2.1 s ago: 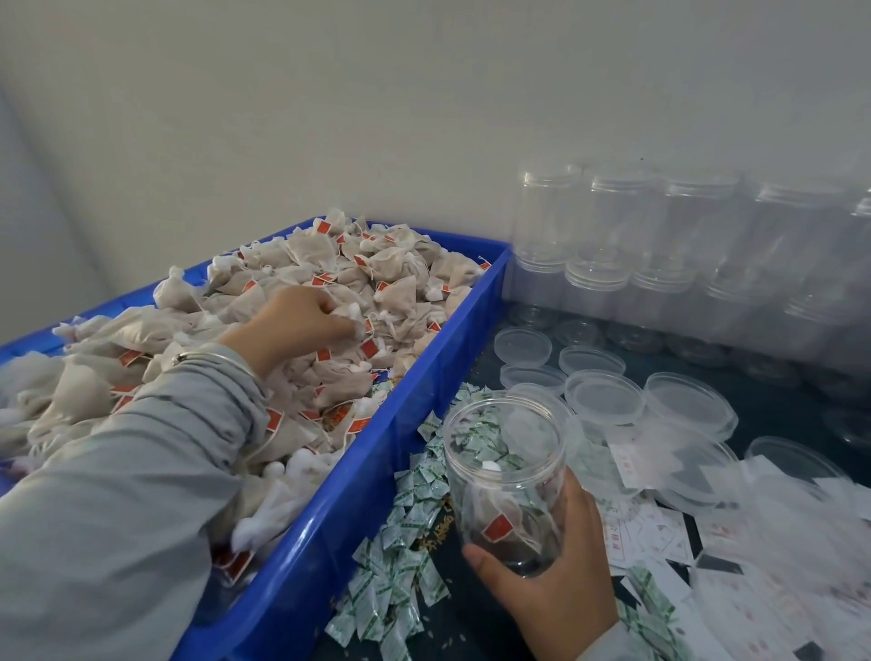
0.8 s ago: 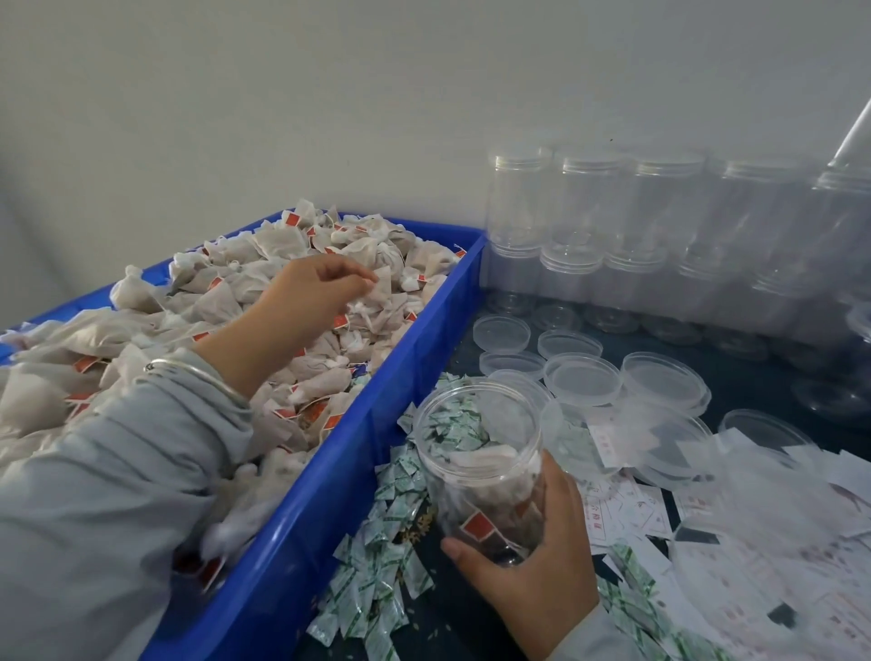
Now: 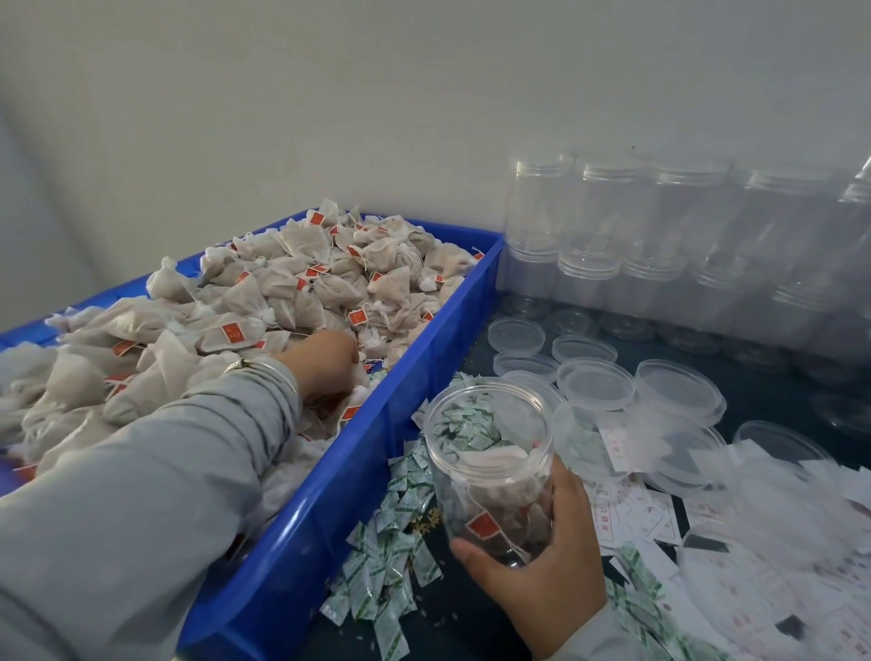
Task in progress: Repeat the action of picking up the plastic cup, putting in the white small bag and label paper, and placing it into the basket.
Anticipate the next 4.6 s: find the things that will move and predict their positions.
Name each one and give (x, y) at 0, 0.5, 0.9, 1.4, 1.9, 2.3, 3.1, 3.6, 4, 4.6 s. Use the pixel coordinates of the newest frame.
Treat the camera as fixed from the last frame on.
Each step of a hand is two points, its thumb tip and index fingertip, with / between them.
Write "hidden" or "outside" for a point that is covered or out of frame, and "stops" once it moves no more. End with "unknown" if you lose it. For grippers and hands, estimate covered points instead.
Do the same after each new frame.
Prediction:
clear plastic jar: (493, 473) (493, 473) (490, 474) (486, 470) (489, 470) (499, 467) (494, 479) (517, 472) (496, 467) (507, 462)
white tea bag with red tag: hidden (336, 345) (407, 305) (476, 381) (461, 433) (481, 476) (490, 449) (520, 451) (480, 468) hidden
white tea bag with red tag: hidden hidden hidden hidden hidden hidden hidden (363, 326) (405, 300) (482, 394)
left hand: (353, 373)/(349, 371) (345, 314)/(349, 312) (415, 292)/(421, 277) (479, 371)/(511, 333) (459, 333)/(478, 318) (359, 310)/(378, 311) (337, 362)/(329, 357) (359, 319)/(352, 330) (393, 308)/(406, 284) (496, 400)/(510, 377)
right hand: (447, 569)/(516, 443) (450, 567)/(522, 443) (444, 560)/(512, 440) (444, 556)/(516, 438) (443, 556)/(515, 433) (434, 550)/(511, 436) (451, 560)/(514, 440) (448, 559)/(515, 444) (450, 549)/(528, 443) (451, 538)/(541, 437)

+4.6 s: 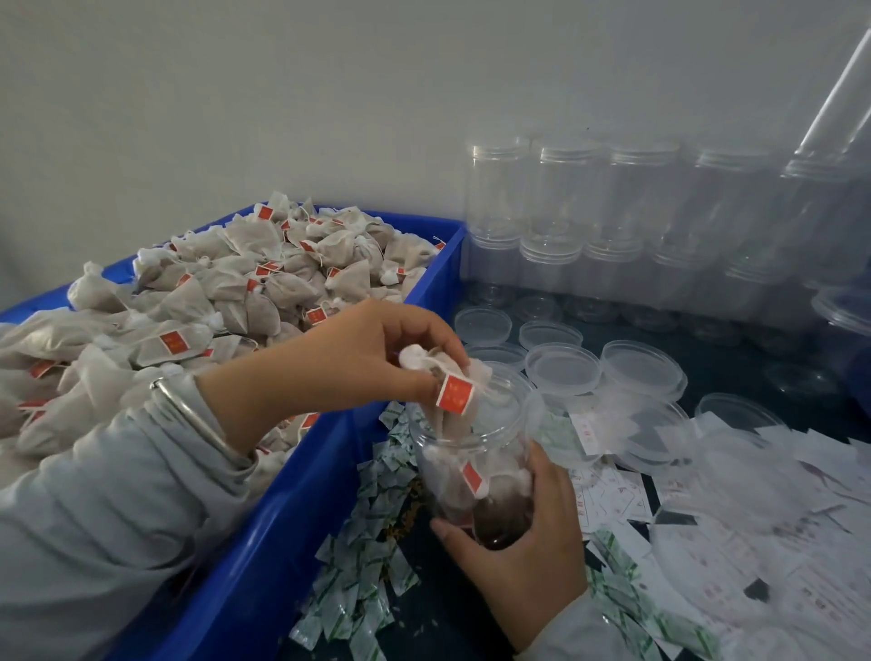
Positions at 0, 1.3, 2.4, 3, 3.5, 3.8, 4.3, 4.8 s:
clear plastic jar: (478, 459) (505, 462) (467, 469) (483, 458) (515, 442) (512, 443) (513, 450) (485, 466)
white tea bag with red tag: (446, 391) (513, 457) (493, 484) (506, 473) (538, 471) (535, 472) (541, 480) hidden
white tea bag with red tag: hidden (306, 362) (451, 400) (469, 424) (501, 418) (497, 418) (499, 423) (464, 443)
small green sachet: hidden hidden hidden hidden hidden hidden (432, 299) (494, 396)
left hand: (461, 397)/(475, 371) (310, 340)/(296, 352) (436, 389)/(468, 382) (449, 343)/(463, 346) (403, 458)/(434, 457) (415, 444)/(424, 437) (446, 314)/(459, 290) (489, 405)/(498, 361)
right hand: (424, 544)/(511, 430) (433, 552)/(511, 438) (425, 552)/(507, 440) (442, 536)/(522, 432) (466, 502)/(554, 423) (464, 508)/(549, 425) (464, 521)/(555, 435) (440, 533)/(514, 428)

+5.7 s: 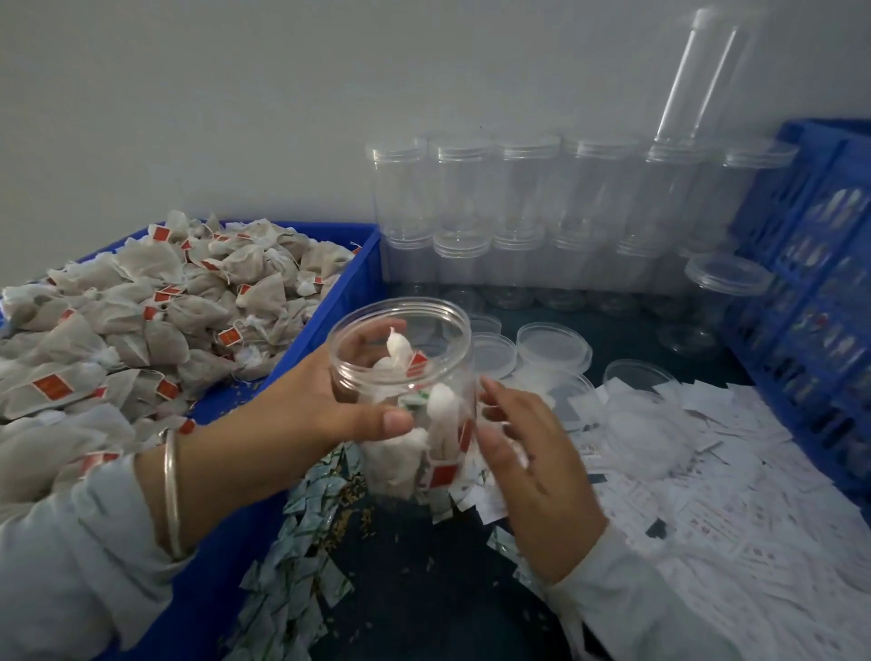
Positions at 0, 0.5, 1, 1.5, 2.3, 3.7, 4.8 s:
clear plastic jar: (404, 401) (416, 414) (418, 420) (431, 436) (468, 429) outside hidden
white tea bag with red tag: (395, 365) (405, 376) (409, 383) (423, 404) hidden hidden hidden
small green sachet: (414, 401) (427, 405) (430, 412) hidden hidden hidden hidden
white paper label with red print: hidden (499, 496) (498, 499) (581, 320) (513, 376) hidden hidden
left hand: (414, 454)/(422, 335) (430, 460)/(430, 341) (433, 469)/(432, 346) (448, 502)/(456, 352) (506, 507)/(491, 343) outside outside
right hand: (472, 417)/(466, 374) (497, 489)/(502, 450) (498, 482)/(491, 473) (581, 340)/(581, 321) (520, 390)/(487, 345) outside outside

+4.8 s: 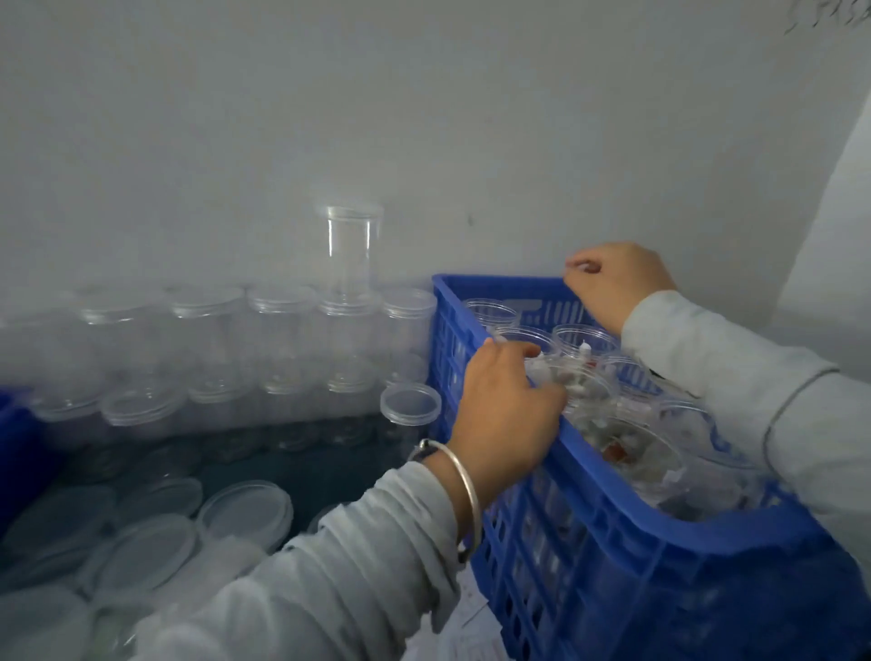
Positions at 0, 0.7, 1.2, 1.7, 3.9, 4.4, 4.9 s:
clear plastic jar: (350, 252) (348, 249) (59, 354) outside hidden outside hidden
clear plastic lid: (350, 213) (357, 211) (97, 270) outside (122, 514) stops
left hand: (554, 380)/(538, 339) outside outside outside outside outside unknown
right hand: (568, 266)/(563, 272) (307, 266)/(398, 246) (29, 421)/(127, 310) outside unknown

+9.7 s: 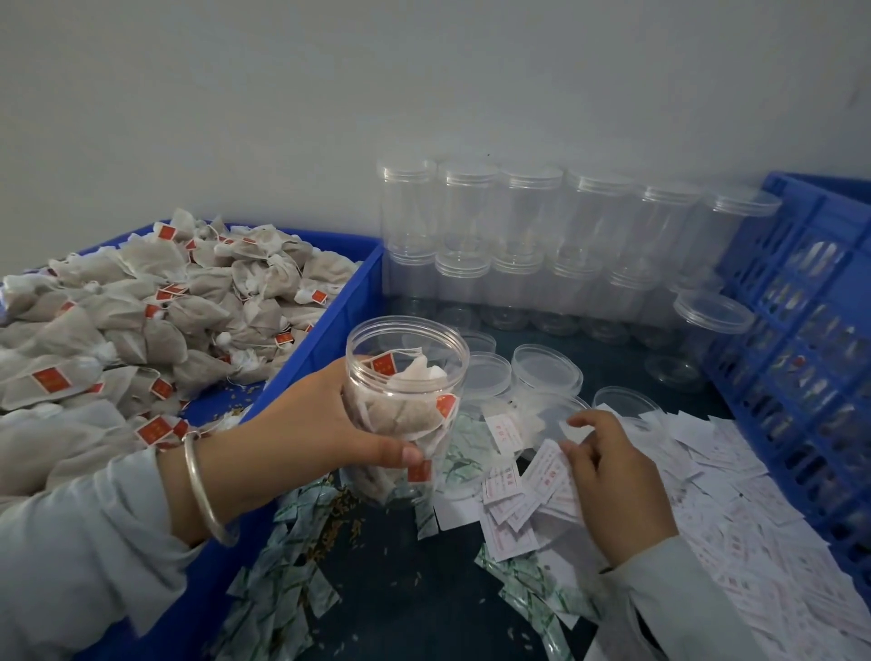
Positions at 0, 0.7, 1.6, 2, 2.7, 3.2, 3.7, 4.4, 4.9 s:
clear plastic jar: (401, 409) (407, 420) (413, 438) (400, 406) (395, 408) (401, 412) (339, 312) outside hidden
white tea bag with red tag: (406, 393) (413, 407) (420, 424) (399, 402) (395, 399) (400, 407) hidden hidden hidden
white paper label with red print: (547, 470) (577, 419) (436, 360) (401, 347) (398, 347) (406, 355) (352, 258) outside hidden
small green sachet: hidden hidden hidden hidden hidden (508, 338) (382, 306) outside hidden
left hand: (430, 471)/(428, 378) (434, 491)/(440, 380) (424, 504)/(436, 403) (429, 469)/(432, 379) (430, 464)/(421, 374) (423, 472)/(422, 377) (369, 396)/(379, 315) outside unknown
right hand: (561, 438)/(560, 422) (575, 364)/(590, 349) (451, 306)/(458, 258) (452, 462)/(432, 455) (415, 517)/(416, 480) (489, 337)/(494, 314) (332, 299)/(330, 297) outside unknown

